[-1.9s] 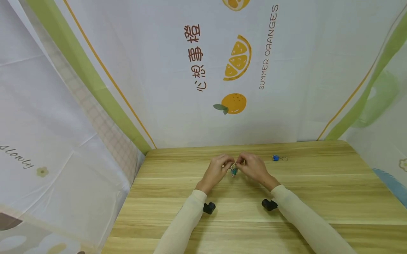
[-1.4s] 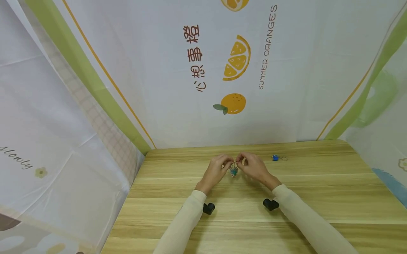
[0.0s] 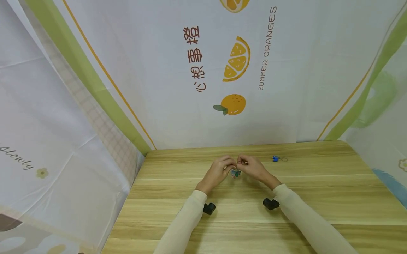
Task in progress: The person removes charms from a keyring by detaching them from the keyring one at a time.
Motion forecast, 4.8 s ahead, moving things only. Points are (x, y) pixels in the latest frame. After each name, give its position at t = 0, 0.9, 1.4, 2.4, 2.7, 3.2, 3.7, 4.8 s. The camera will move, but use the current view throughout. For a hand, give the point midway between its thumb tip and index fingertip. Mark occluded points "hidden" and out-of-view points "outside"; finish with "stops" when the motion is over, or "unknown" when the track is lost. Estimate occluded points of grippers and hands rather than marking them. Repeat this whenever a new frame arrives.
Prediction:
green charm with metal ring: (238, 174) (237, 173) (233, 172) (235, 170) (240, 163) (242, 166) (245, 167) (263, 163)
right hand: (235, 166) (235, 165) (233, 163) (235, 163) (240, 160) (242, 159) (246, 159) (264, 156)

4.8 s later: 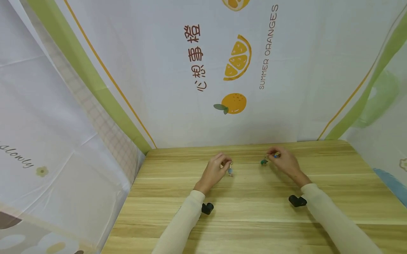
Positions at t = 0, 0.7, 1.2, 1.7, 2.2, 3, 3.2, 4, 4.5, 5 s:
green charm with metal ring: (264, 162) (271, 163) (275, 162) (278, 163) stops
right hand: (265, 155) (275, 156) (280, 158) (285, 158) (289, 159) (291, 162) (292, 162) (291, 162) (280, 158) (263, 158)

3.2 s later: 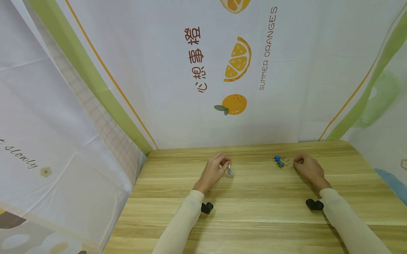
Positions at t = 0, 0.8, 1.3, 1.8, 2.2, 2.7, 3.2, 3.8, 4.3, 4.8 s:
keyring with pale blue and pink charm: (230, 171) (231, 171) (230, 171) (231, 171) (232, 169) (234, 167) (235, 168) (238, 168) stops
right hand: (292, 163) (291, 163) (280, 158) (264, 158) (251, 160) (237, 163) (232, 165) stops

